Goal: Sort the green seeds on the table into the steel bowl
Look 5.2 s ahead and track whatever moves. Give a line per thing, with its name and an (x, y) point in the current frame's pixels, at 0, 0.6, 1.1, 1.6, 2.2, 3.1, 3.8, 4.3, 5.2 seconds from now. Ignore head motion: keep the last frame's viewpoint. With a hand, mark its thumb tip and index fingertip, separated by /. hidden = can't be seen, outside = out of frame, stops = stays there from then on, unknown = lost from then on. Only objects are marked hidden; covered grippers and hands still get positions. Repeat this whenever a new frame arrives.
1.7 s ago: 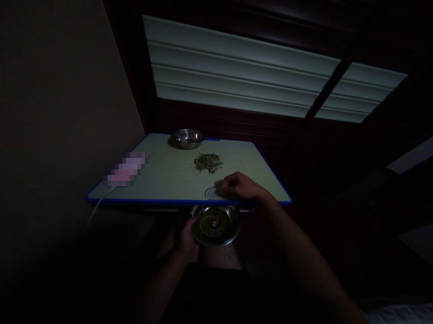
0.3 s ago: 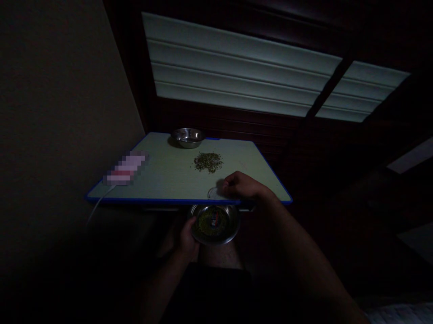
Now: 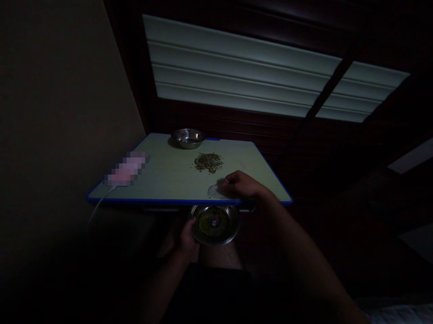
clear plastic spoon: (214, 190) (213, 194) (218, 160) (218, 168) (219, 166) (218, 165) (222, 164) (228, 167) (223, 169)
right hand: (224, 191)/(226, 192) (224, 195)/(224, 196) (225, 163)/(227, 161) (224, 174)/(226, 173) (226, 169)/(225, 170) (226, 168)/(224, 168) (230, 167)/(228, 168) (234, 167)/(233, 168) (229, 170)/(228, 171)

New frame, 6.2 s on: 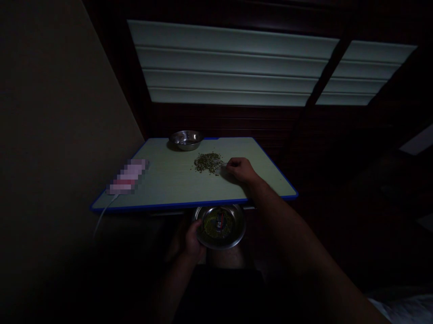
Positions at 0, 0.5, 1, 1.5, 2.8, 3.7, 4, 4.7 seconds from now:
clear plastic spoon: (221, 167) (218, 171) (219, 169) (215, 170) (212, 177) (217, 164) stops
right hand: (228, 168)/(227, 170) (225, 170)/(226, 172) (225, 170)/(226, 172) (223, 170)/(224, 172) (217, 174)/(219, 174) (226, 166)/(224, 167) stops

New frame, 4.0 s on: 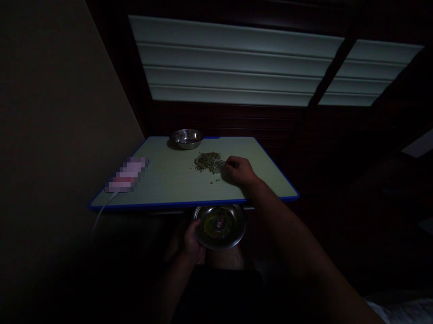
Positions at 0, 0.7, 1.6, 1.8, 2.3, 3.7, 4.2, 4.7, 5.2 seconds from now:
clear plastic spoon: (218, 165) (218, 166) (218, 171) (217, 169) (220, 163) (219, 168) (217, 166) (215, 169) (215, 174)

